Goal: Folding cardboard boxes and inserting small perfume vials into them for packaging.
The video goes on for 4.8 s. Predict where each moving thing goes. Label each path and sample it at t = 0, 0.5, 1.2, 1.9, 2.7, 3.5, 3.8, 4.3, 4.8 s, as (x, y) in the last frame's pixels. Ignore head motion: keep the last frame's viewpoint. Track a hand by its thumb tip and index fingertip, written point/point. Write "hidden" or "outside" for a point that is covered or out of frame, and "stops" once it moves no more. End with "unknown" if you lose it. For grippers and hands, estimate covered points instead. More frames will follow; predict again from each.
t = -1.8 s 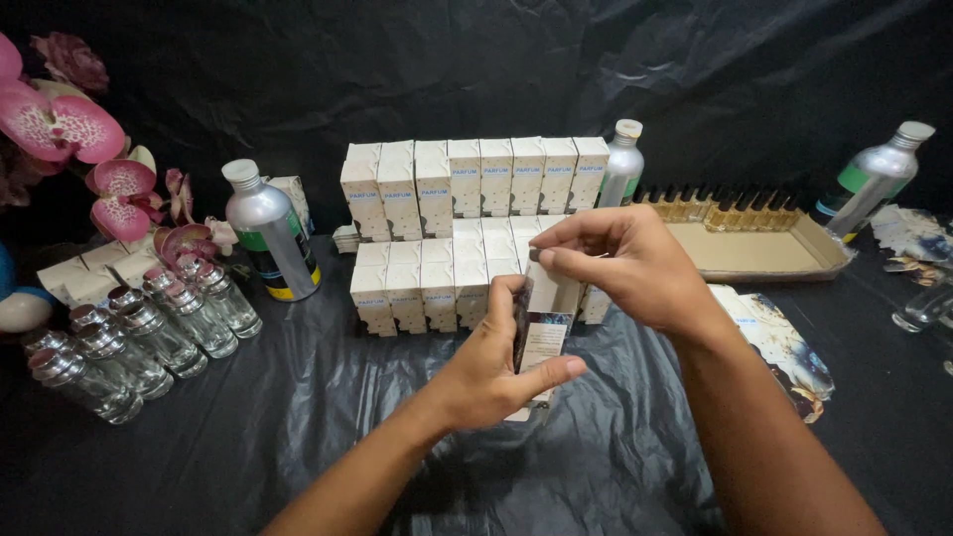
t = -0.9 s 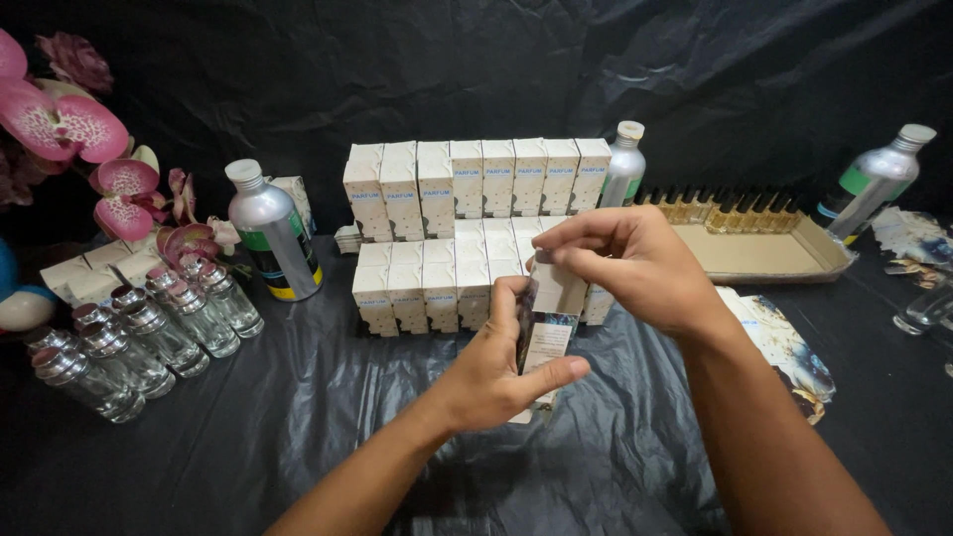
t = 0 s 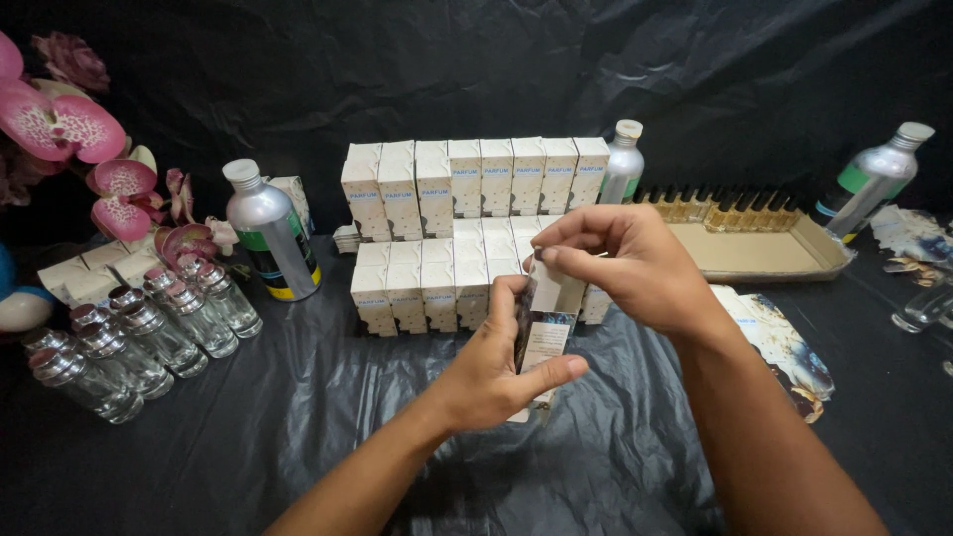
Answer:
printed perfume box: (546, 332) (548, 333) (548, 333) (548, 333) (547, 330) (535, 295) (538, 298) (545, 315) (542, 319)
left hand: (577, 371)/(545, 309) (574, 372)/(545, 310) (578, 373)/(546, 309) (577, 371)/(547, 308) (577, 370)/(545, 306) (540, 304)/(495, 225) (540, 306)/(505, 220) (549, 313)/(548, 265) (546, 314)/(529, 267)
right hand: (548, 259)/(534, 241) (537, 258)/(532, 242) (546, 261)/(535, 243) (549, 259)/(535, 243) (559, 262)/(537, 242) (569, 237)/(565, 218) (565, 259)/(546, 234) (588, 222)/(569, 194) (555, 256)/(543, 252)

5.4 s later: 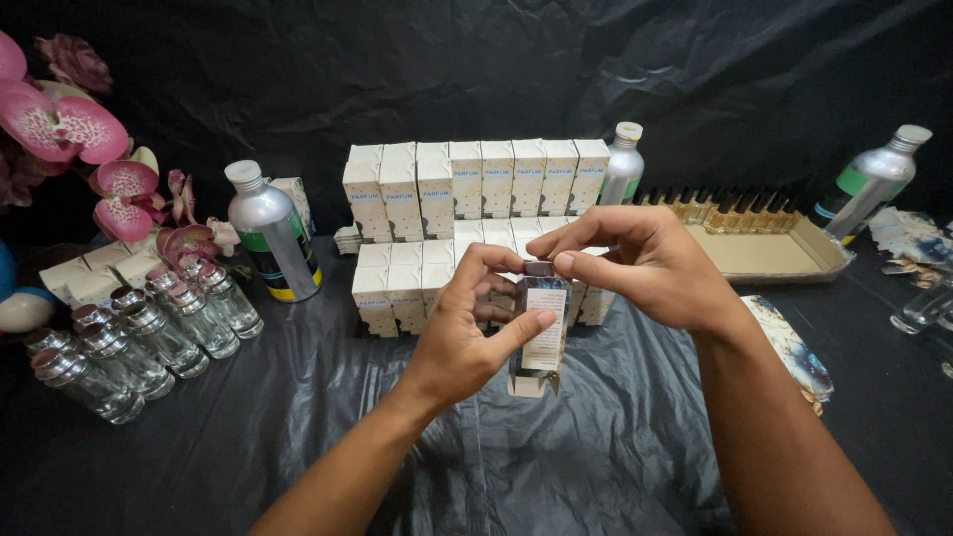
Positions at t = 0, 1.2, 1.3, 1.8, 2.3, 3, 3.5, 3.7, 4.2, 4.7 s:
printed perfume box: (542, 320) (536, 317) (536, 317) (536, 316) (533, 317) (555, 300) (592, 320) (642, 328) (668, 297) (680, 289)
left hand: (548, 315)/(521, 268) (545, 312)/(540, 257) (546, 313)/(539, 256) (542, 310)/(537, 255) (539, 305)/(533, 256) (534, 328)/(520, 265) (605, 352)/(589, 308) (647, 361)/(621, 325) (678, 320)/(656, 284) (685, 312)/(669, 282)
right hand: (559, 262)/(549, 262) (549, 258)/(559, 269) (550, 257)/(559, 265) (547, 264)/(556, 261) (551, 270)/(556, 264) (581, 278)/(588, 195) (612, 337)/(591, 229) (692, 226)/(689, 222) (734, 216)/(727, 204) (719, 216)/(710, 204)

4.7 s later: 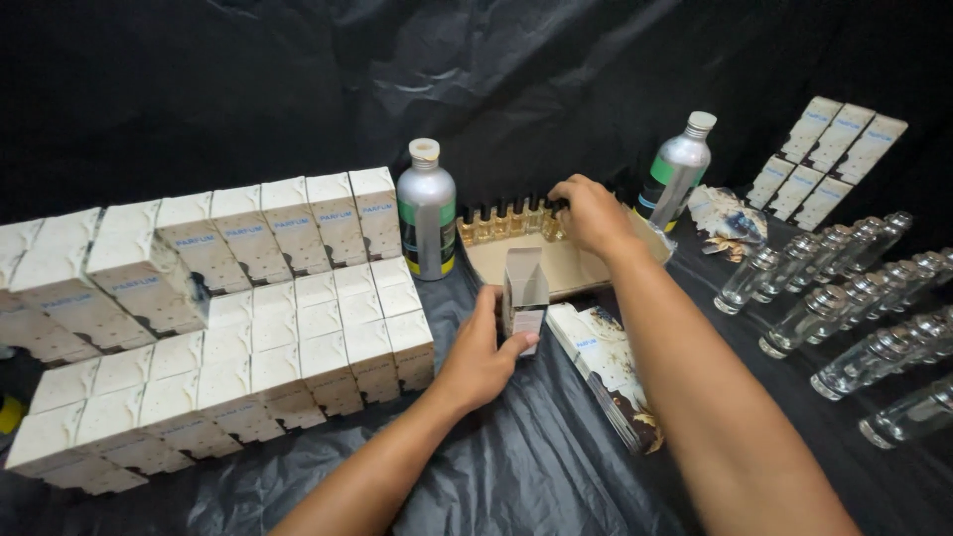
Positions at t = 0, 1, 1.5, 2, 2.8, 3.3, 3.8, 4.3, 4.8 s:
printed perfume box: (526, 308) (405, 421) (318, 454) (320, 460) (300, 474) (302, 469) (306, 475) (302, 480) (302, 481)
left hand: (534, 334)/(514, 300) (418, 453)/(391, 395) (337, 484)/(303, 439) (335, 476)/(308, 431) (323, 481)/(290, 424) (319, 481)/(312, 429) (315, 489)/(311, 435) stops
right hand: (562, 212)/(552, 200) (395, 325)/(376, 310) (281, 458)/(288, 439) (304, 449)/(304, 434) (323, 461)/(298, 431) (271, 360)/(279, 373) (281, 390)/(275, 383) (260, 398)/(256, 387) (266, 401)/(256, 391)

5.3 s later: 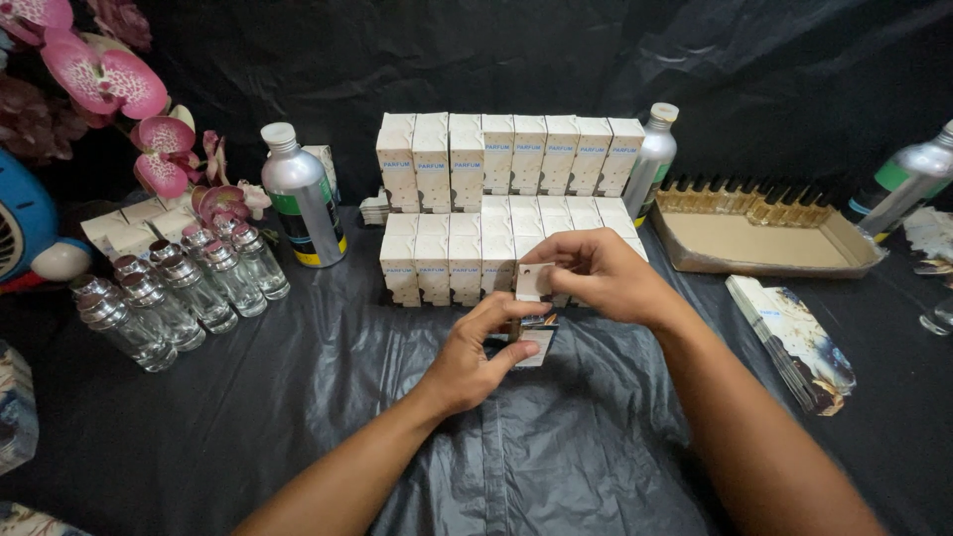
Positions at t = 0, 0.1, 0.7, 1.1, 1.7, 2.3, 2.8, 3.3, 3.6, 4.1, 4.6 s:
left hand: (539, 344)/(548, 308) (539, 344)/(549, 309) (537, 344)/(545, 309) (537, 344)/(546, 309) (535, 336)/(545, 302) (535, 332)/(540, 299) (534, 332)/(542, 299) (528, 327)/(536, 291) (529, 325)/(522, 292) (530, 327)/(508, 294) (517, 316)/(521, 300)
right hand: (538, 275)/(518, 265) (525, 275)/(517, 264) (529, 273)/(516, 263) (541, 274)/(519, 263) (538, 268)/(520, 257) (533, 267)/(519, 255) (523, 263)/(516, 253) (536, 278)/(524, 253) (533, 296)/(522, 276) (530, 305)/(529, 296) (546, 330)/(533, 309)

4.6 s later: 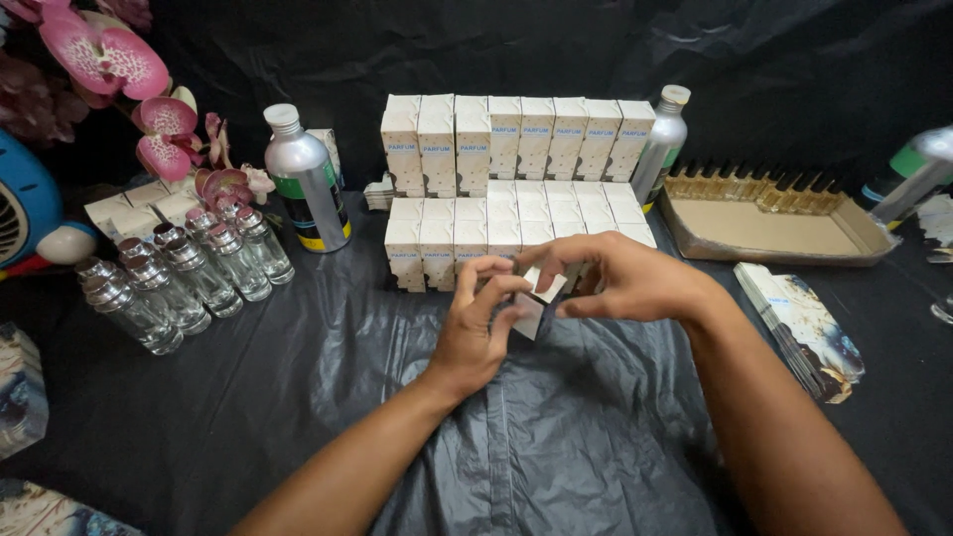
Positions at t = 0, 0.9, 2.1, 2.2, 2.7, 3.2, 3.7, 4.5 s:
printed perfume box: (536, 305) (536, 287) (502, 163) (502, 163) (502, 164) (506, 157) (500, 151) (500, 151)
left hand: (523, 302)/(527, 286) (531, 297)/(521, 249) (477, 151)/(488, 122) (476, 149)/(489, 122) (478, 148)/(491, 128) (488, 134)/(503, 118) (689, 211)/(688, 203) (778, 333)/(779, 331)
right hand: (553, 317)/(540, 296) (548, 295)/(546, 265) (517, 155)/(507, 126) (518, 158)/(508, 130) (519, 165)/(505, 122) (527, 155)/(518, 116) (691, 214)/(695, 208) (790, 339)/(819, 328)

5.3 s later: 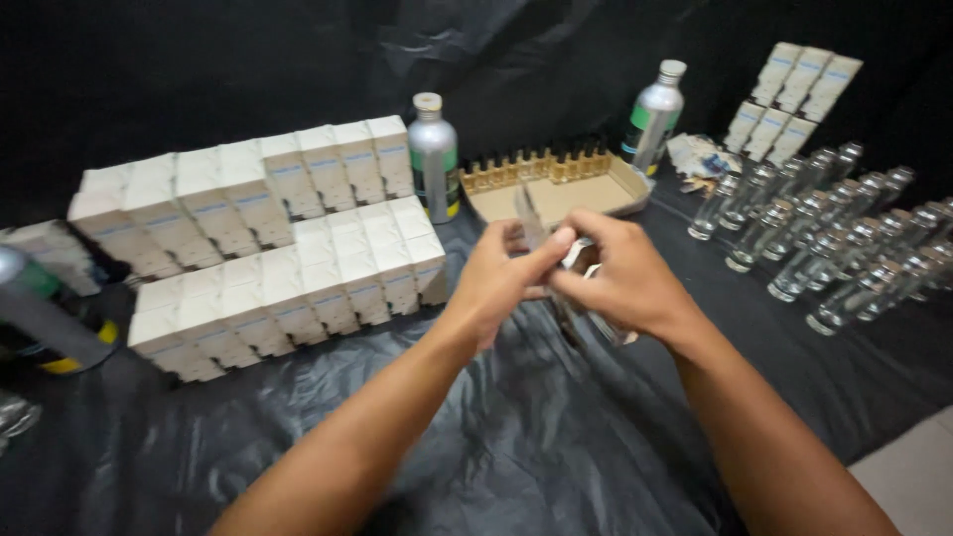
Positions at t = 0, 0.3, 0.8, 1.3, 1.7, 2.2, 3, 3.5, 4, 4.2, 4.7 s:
printed perfume box: (542, 261) (423, 296) (298, 334) (264, 325) stops
left hand: (577, 227)/(525, 226) (451, 286)/(408, 239) (350, 343)/(319, 274) (299, 293)/(284, 315) (280, 292)/(294, 314) (288, 297)/(306, 308) (288, 294)/(310, 301) (289, 300)/(308, 306) (292, 301)/(310, 307) (289, 298)/(309, 304) (278, 293)/(300, 303)
right hand: (550, 276)/(558, 251) (445, 329)/(439, 242) (336, 350)/(324, 283) (328, 280)/(336, 279) (315, 298)/(333, 313) (326, 328)/(339, 343) (338, 345)/(348, 348) (332, 328)/(344, 329) (330, 304)/(340, 313) (326, 288)/(339, 299) (338, 360)/(351, 352)

